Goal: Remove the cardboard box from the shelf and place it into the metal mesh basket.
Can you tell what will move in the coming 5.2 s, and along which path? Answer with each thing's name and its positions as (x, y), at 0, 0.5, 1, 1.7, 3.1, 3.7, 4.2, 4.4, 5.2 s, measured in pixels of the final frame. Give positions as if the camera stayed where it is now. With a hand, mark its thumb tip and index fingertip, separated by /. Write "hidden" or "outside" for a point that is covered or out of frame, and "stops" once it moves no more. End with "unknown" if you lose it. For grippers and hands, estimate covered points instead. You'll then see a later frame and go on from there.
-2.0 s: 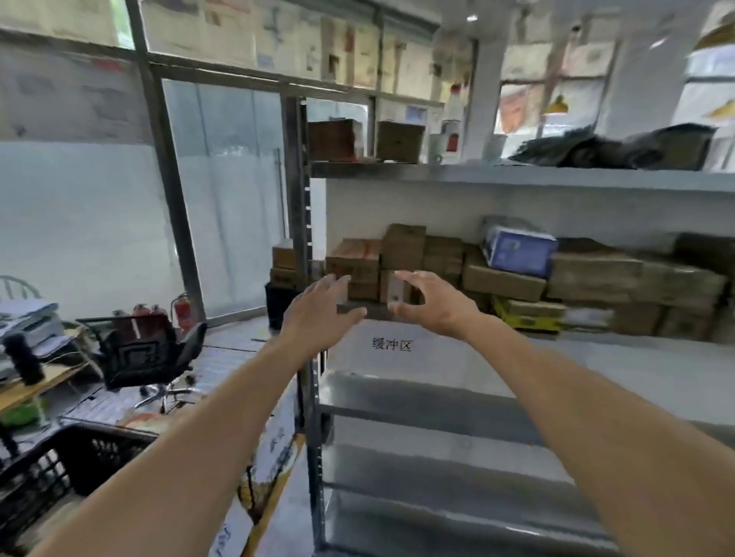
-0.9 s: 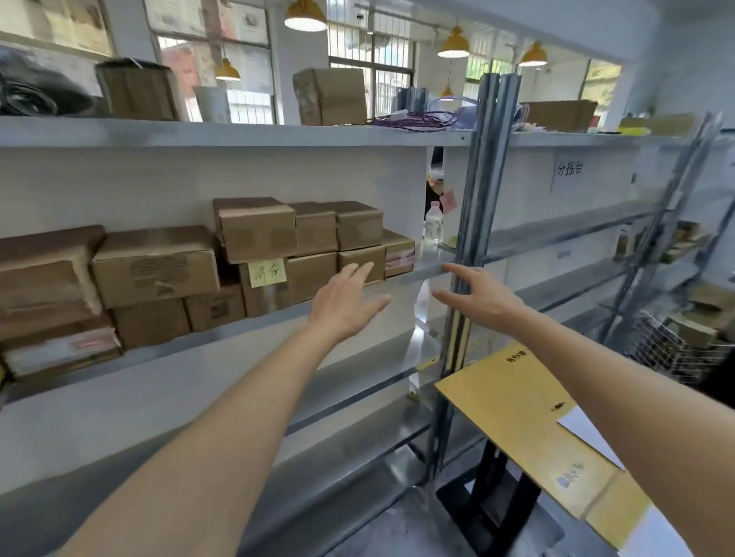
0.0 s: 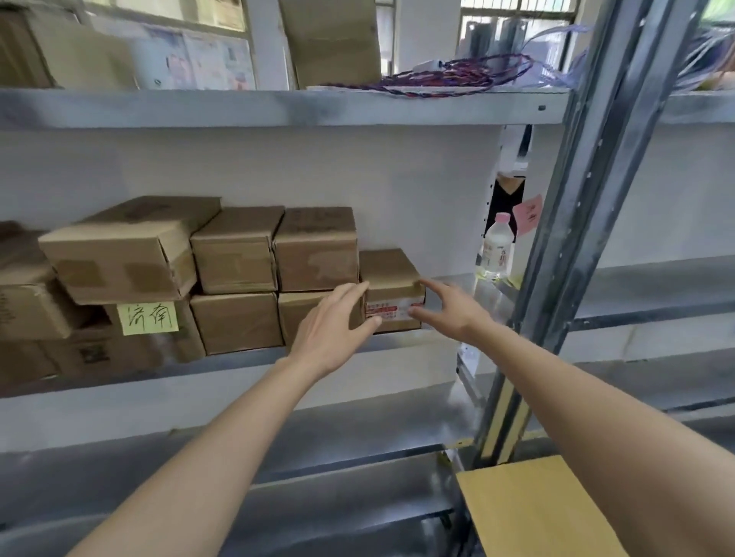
small cardboard box with pink label and red-printed tape: (392, 289) (404, 284) (427, 298) (433, 260) hidden hidden hidden hidden outside
left hand: (379, 313)/(366, 279) (406, 309)/(396, 279) (431, 291)/(405, 277) (422, 276)/(401, 251) unknown
right hand: (406, 308)/(418, 277) (407, 297)/(414, 269) (447, 298)/(444, 282) (460, 294)/(457, 255) unknown

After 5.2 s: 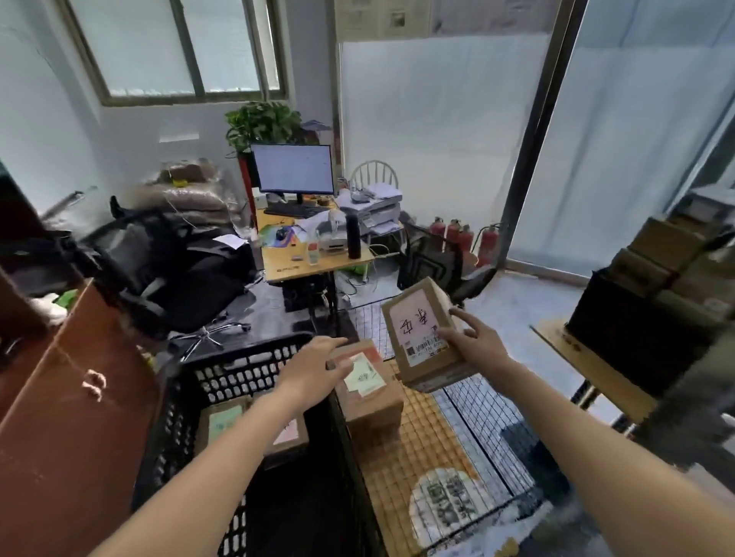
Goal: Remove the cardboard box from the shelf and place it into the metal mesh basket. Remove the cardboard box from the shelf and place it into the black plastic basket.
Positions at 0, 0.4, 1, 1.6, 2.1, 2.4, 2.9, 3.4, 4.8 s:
small cardboard box with pink label and red-printed tape: (427, 334) (410, 345) (365, 339) (352, 336) (355, 339) (358, 340) (357, 337) (357, 337) hidden
left hand: (355, 360)/(347, 336) (355, 349)/(350, 329) (343, 347)/(337, 324) (346, 356)/(345, 330) (344, 352)/(345, 329) (346, 354)/(344, 327) (366, 323)/(361, 299) (453, 380)/(458, 309) unknown
right hand: (436, 330)/(446, 307) (416, 341)/(421, 328) (363, 356)/(400, 333) (354, 352)/(384, 333) (375, 364)/(382, 336) (379, 364)/(388, 334) (404, 346)/(412, 313) (494, 411)/(540, 343) unknown

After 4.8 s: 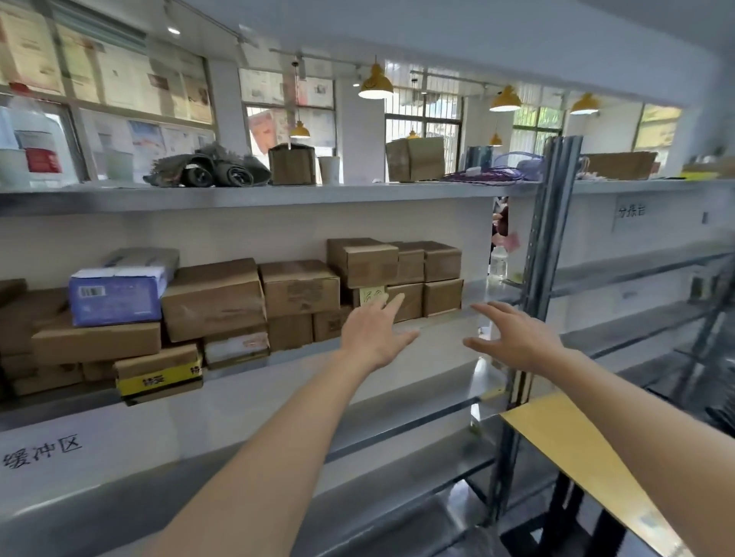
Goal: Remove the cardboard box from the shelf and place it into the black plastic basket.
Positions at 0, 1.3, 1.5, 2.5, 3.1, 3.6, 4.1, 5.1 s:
printed cardboard box with green note: (439, 260) (439, 260) (444, 257) (466, 248) (487, 234) (462, 231) (394, 284) outside
left hand: (420, 327)/(400, 291) (455, 265)/(436, 249) (458, 261)/(438, 248) (467, 249)/(452, 244) (480, 241)/(463, 232) (477, 250)/(419, 248) (330, 340)/(305, 318) outside
right hand: (460, 338)/(469, 298) (451, 261)/(447, 245) (459, 259)/(453, 246) (476, 248)/(472, 246) (497, 252)/(491, 233) (469, 254)/(455, 233) (383, 297)/(355, 267) outside

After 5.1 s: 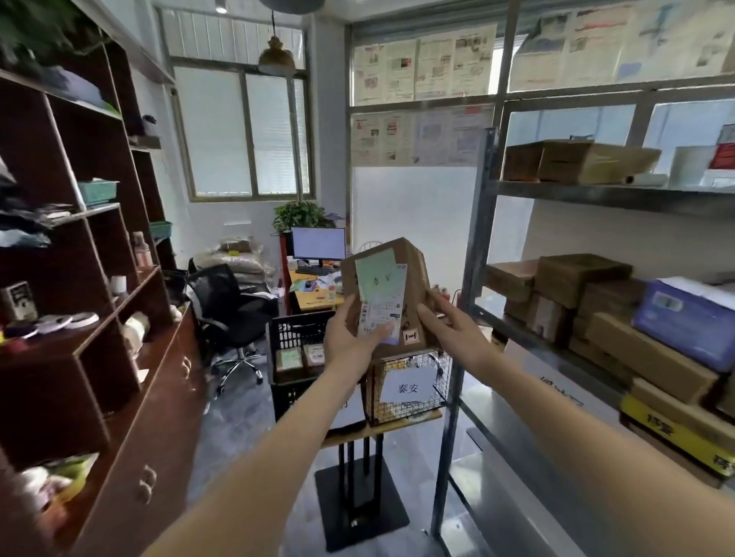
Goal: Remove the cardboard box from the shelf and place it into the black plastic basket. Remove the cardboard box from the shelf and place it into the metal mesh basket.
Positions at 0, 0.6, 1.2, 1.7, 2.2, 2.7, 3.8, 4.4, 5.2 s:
printed cardboard box with green note: (388, 299) (333, 254) (312, 281) (301, 321) (287, 337) (289, 335) (275, 305) hidden hidden
left hand: (394, 321)/(355, 293) (332, 271)/(316, 254) (286, 300)/(277, 293) (279, 331)/(272, 324) (277, 335)/(270, 328) (279, 333)/(271, 324) (402, 288)/(407, 269) (668, 355)/(683, 311) unknown
right hand: (418, 307)/(425, 285) (355, 261)/(364, 250) (324, 287)/(331, 283) (309, 325)/(313, 323) (296, 342)/(302, 344) (298, 335)/(307, 337) (419, 297)/(440, 281) (734, 388)/outside unknown

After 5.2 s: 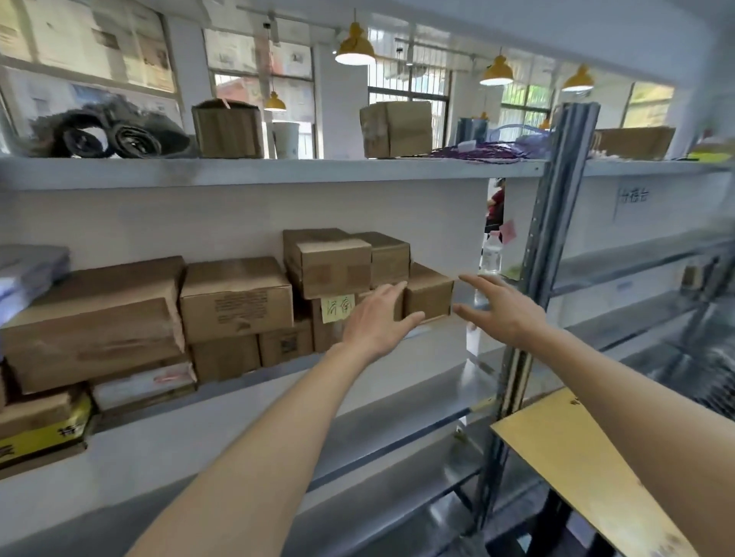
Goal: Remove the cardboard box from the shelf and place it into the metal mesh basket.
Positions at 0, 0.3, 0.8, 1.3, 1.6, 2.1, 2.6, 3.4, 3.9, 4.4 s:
cardboard box with pink and white handwritten labels: (427, 292) (427, 292) (427, 292) (433, 284) (434, 288) (458, 269) (476, 250) (477, 243) (468, 252) (448, 253)
left hand: (423, 310)/(404, 279) (439, 298)/(420, 277) (440, 291)/(419, 276) (444, 280)/(420, 274) (444, 279)/(420, 271) (478, 271)/(437, 261) (507, 246)/(468, 240) (510, 234)/(461, 238) (493, 261)/(454, 240) (472, 263)/(436, 236)
right hand: (450, 304)/(459, 271) (455, 287)/(462, 264) (444, 279)/(443, 270) (460, 274)/(459, 279) (459, 278)/(450, 272) (486, 270)/(478, 255) (509, 259)/(498, 240) (516, 239)/(504, 226) (513, 242)/(495, 235) (497, 244)/(483, 225)

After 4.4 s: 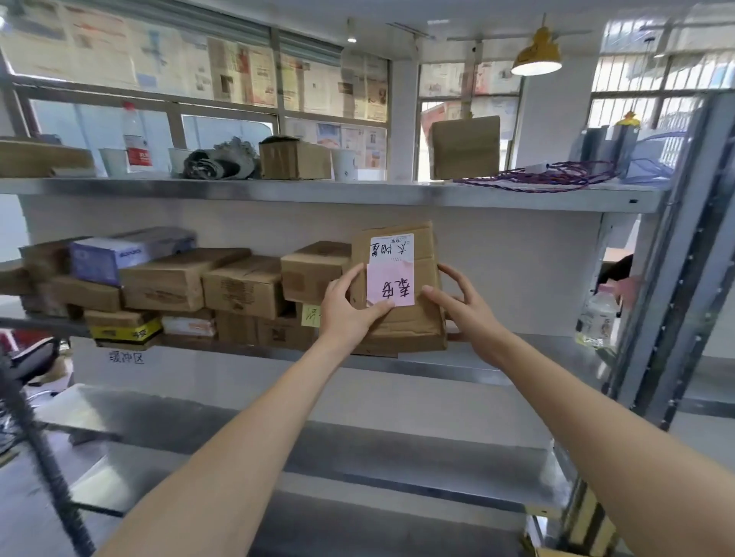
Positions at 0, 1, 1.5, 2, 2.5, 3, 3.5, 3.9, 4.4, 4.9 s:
cardboard box with pink and white handwritten labels: (397, 288) outside outside outside outside outside outside outside outside outside
left hand: (391, 303)/(363, 266) outside outside outside outside outside outside outside outside outside
right hand: (424, 288)/(436, 264) outside outside outside outside outside outside outside outside outside

